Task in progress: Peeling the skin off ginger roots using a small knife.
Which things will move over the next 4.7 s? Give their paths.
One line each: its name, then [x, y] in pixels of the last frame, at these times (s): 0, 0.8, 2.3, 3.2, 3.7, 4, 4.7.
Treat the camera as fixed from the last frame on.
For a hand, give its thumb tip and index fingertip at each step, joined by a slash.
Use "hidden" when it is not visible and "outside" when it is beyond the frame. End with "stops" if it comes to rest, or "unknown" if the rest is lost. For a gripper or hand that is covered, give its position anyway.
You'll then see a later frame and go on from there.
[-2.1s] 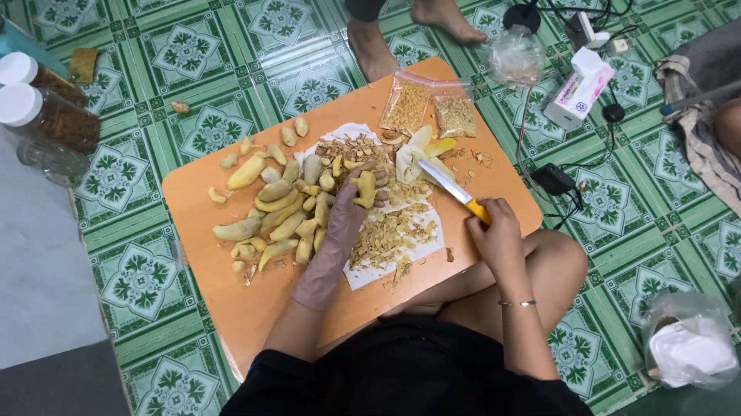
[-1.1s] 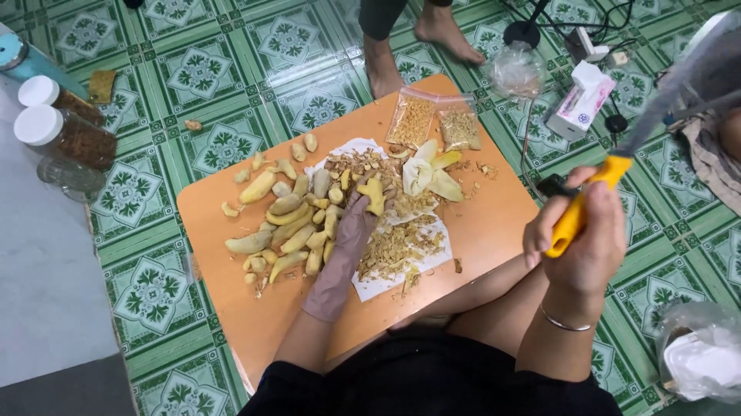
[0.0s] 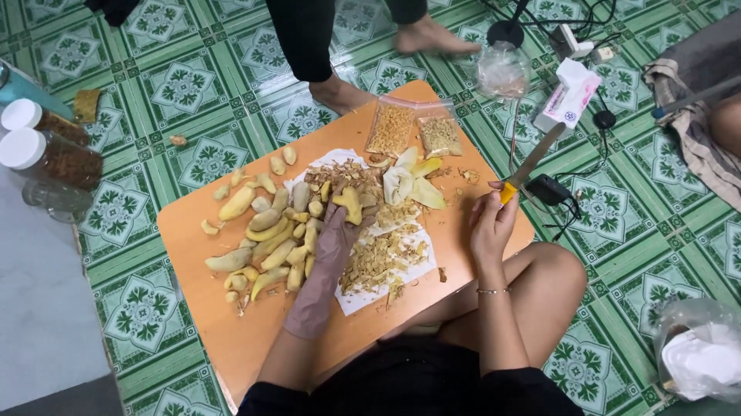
small knife with yellow handle: [524, 170] [403, 213] [399, 222] [406, 206] [397, 222] stops
left hand: [345, 208]/[341, 181] [349, 219]/[339, 184] [345, 210]/[351, 190] [332, 198]/[352, 189] [314, 213]/[349, 191] [318, 215]/[347, 191] [331, 203]/[346, 193]
right hand: [497, 194]/[490, 185] [417, 223]/[432, 221] [411, 229]/[429, 224] [416, 219]/[433, 217] [410, 230]/[427, 224] stops

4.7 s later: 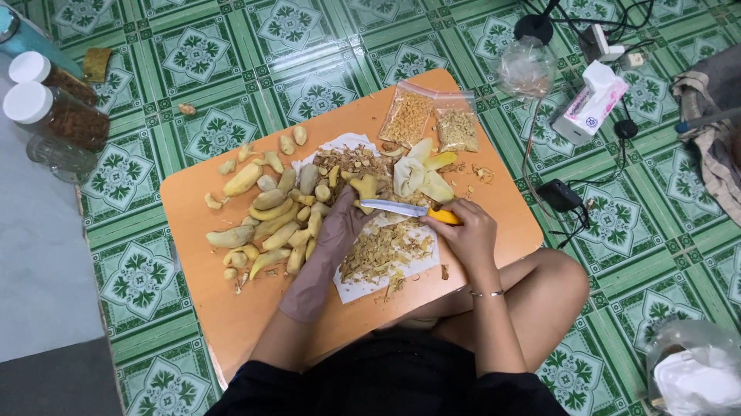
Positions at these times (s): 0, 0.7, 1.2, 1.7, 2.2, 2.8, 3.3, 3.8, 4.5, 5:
left hand: [344, 186]/[360, 177] [340, 197]/[358, 183] [357, 194]/[362, 175] [361, 200]/[367, 185] [363, 199]/[367, 182] [352, 198]/[367, 182] [363, 204]/[371, 175] stops

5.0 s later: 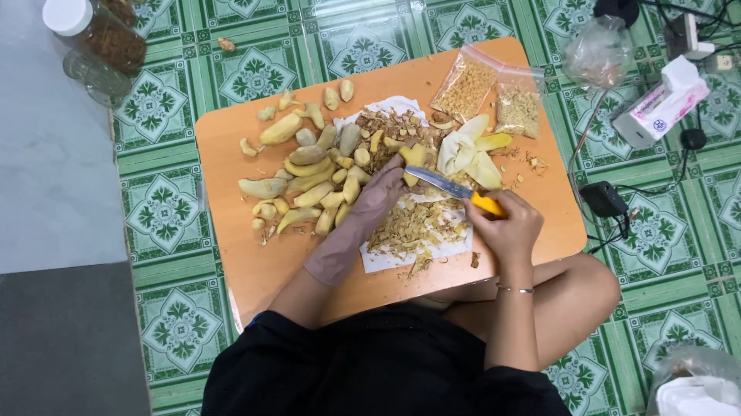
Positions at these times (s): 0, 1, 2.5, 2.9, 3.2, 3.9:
left hand: [403, 170]/[409, 143] [405, 170]/[407, 145] [422, 181]/[419, 147] [424, 180]/[420, 150] [424, 181]/[419, 153] [427, 186]/[416, 147]

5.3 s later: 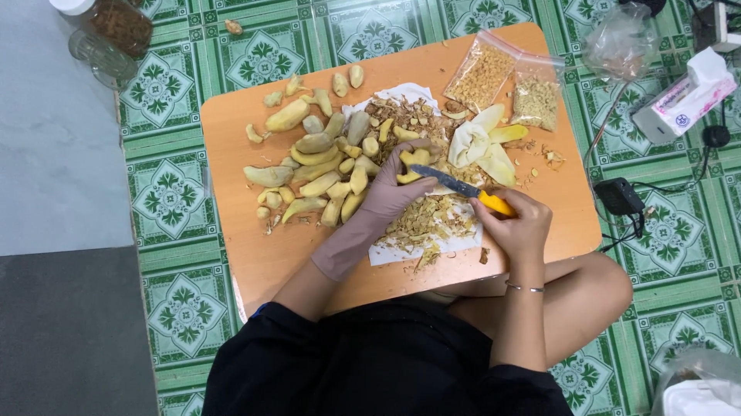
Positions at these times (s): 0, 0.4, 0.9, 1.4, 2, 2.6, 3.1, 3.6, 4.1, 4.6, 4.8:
small knife with yellow handle: [462, 187] [465, 183] [463, 185] [463, 185] [472, 178] [472, 176] [472, 173] [484, 172] [491, 171] [472, 205] [474, 207]
left hand: [440, 181]/[432, 148] [439, 179]/[429, 153] [439, 179]/[431, 149] [441, 180]/[431, 156] [433, 176]/[431, 137] [428, 175]/[427, 140] [427, 177]/[427, 150] [426, 179]/[422, 150] [423, 170]/[420, 137] [407, 158]/[409, 137] [410, 160]/[410, 140]
right hand: [475, 201]/[492, 199] [477, 198]/[495, 198] [477, 200]/[494, 199] [475, 197]/[494, 200] [485, 192]/[501, 201] [484, 191]/[499, 203] [486, 190]/[500, 199] [493, 188]/[504, 201] [510, 185]/[505, 200] [481, 218]/[495, 221] [487, 222]/[500, 224]

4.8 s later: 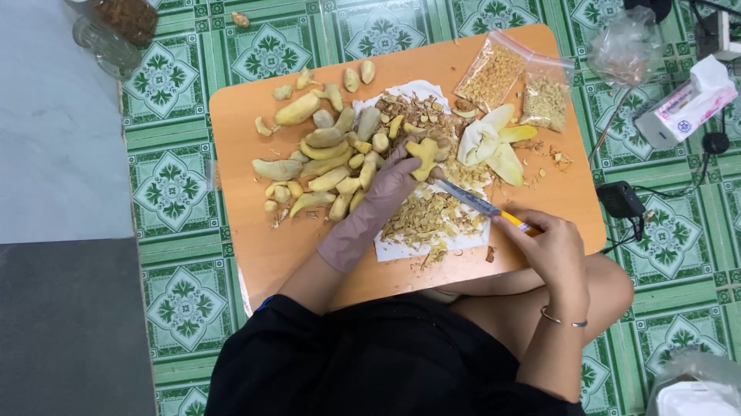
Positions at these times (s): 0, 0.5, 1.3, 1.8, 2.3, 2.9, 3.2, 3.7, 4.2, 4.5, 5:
small knife with yellow handle: [485, 207] [497, 208] [552, 199] [489, 198] [485, 198] [489, 196] [484, 202] [488, 196] stops
knobby branched ginger root: [424, 156] [438, 153] [441, 158] [435, 165] [438, 167] [441, 171] [438, 172] [442, 172] [448, 170] [450, 169] [448, 175]
left hand: [422, 159]/[422, 138] [434, 169]/[433, 143] [420, 163]/[426, 152] [421, 149]/[434, 153] [429, 152]/[437, 160] [431, 160]/[436, 160] [428, 159]/[433, 157] [429, 162]/[436, 162] [450, 197]/[453, 161] [459, 190]/[457, 150] [460, 191]/[462, 161]
right hand: [498, 222]/[510, 225] [523, 229]/[534, 222] [563, 227]/[567, 216] [515, 185]/[523, 207] [512, 184]/[522, 206] [522, 183]/[527, 207] [513, 186]/[523, 208] [523, 184]/[527, 208] stops

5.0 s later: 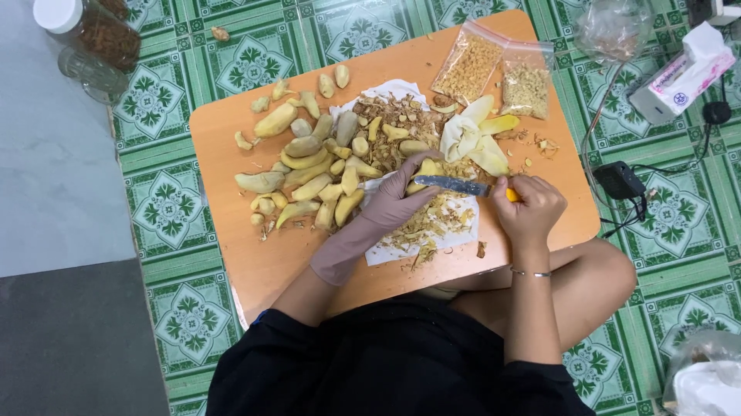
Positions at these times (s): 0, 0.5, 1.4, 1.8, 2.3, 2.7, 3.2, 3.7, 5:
knobby branched ginger root: [425, 173] [421, 178] [421, 177] [421, 176] [420, 176] [420, 176] [419, 178] [418, 181] [394, 166]
left hand: [438, 188]/[438, 158] [444, 194]/[437, 160] [443, 193]/[437, 160] [442, 192]/[434, 162] [443, 192]/[434, 156] [443, 191]/[435, 162] [440, 190]/[436, 162] [439, 187]/[437, 164] [378, 160]/[404, 146]
right hand: [501, 174]/[510, 197] [503, 175]/[507, 197] [495, 178]/[505, 201] [495, 177]/[504, 199] [493, 177]/[503, 199] [492, 177]/[502, 201] [493, 177]/[500, 198] [495, 173]/[500, 196] [496, 207]/[491, 212]

